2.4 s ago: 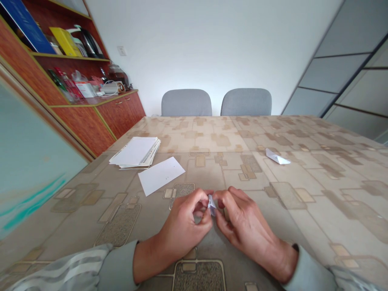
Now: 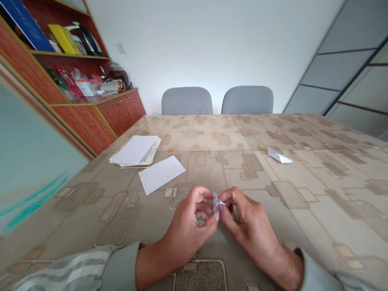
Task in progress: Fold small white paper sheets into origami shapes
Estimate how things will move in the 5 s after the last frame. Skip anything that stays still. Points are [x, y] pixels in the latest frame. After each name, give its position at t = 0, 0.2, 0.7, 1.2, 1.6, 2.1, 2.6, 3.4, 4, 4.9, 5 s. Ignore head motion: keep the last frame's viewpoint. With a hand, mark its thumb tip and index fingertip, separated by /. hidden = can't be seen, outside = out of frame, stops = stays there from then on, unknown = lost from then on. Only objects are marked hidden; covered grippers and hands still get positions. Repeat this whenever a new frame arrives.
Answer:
small white folded paper boat: [217, 203] [217, 203] [219, 208] [225, 204] [221, 206] [218, 215] [214, 219] [212, 218] [209, 215] [207, 214] [209, 211]
left hand: [216, 213]/[213, 201] [214, 213]/[213, 210] [213, 219]/[215, 202] [221, 215]/[219, 205] [221, 204]/[220, 213] [223, 206]/[218, 213] [217, 214]/[216, 225] [215, 222]/[209, 232] [212, 219]/[208, 227] [207, 206]/[205, 211] [207, 206]/[202, 209]
right hand: [223, 205]/[220, 206] [223, 210]/[219, 206] [224, 212]/[219, 208] [223, 205]/[219, 206] [220, 209]/[218, 214] [217, 212]/[217, 218] [216, 209]/[221, 219] [212, 207]/[218, 217] [211, 209]/[214, 216] [209, 206]/[213, 217] [212, 203]/[213, 214]

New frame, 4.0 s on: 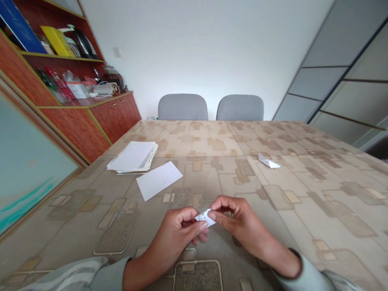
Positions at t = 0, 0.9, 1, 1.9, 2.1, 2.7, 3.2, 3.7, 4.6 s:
small white folded paper boat: [206, 218] [204, 218] [206, 215] [209, 219] [210, 217] [204, 223] [205, 214] [206, 205] [208, 208]
left hand: [208, 222]/[205, 230] [204, 210]/[202, 214] [204, 210]/[199, 213] [207, 214]/[205, 219] [206, 215]/[202, 224] [205, 214]/[206, 219] [197, 200]/[197, 206] [190, 196]/[194, 198] [202, 211]/[199, 201]
right hand: [208, 213]/[211, 219] [206, 210]/[209, 220] [208, 207]/[210, 217] [208, 207]/[212, 219] [210, 205]/[214, 216] [204, 218]/[207, 225] [212, 207]/[212, 214] [210, 220]/[208, 206] [211, 211]/[210, 207]

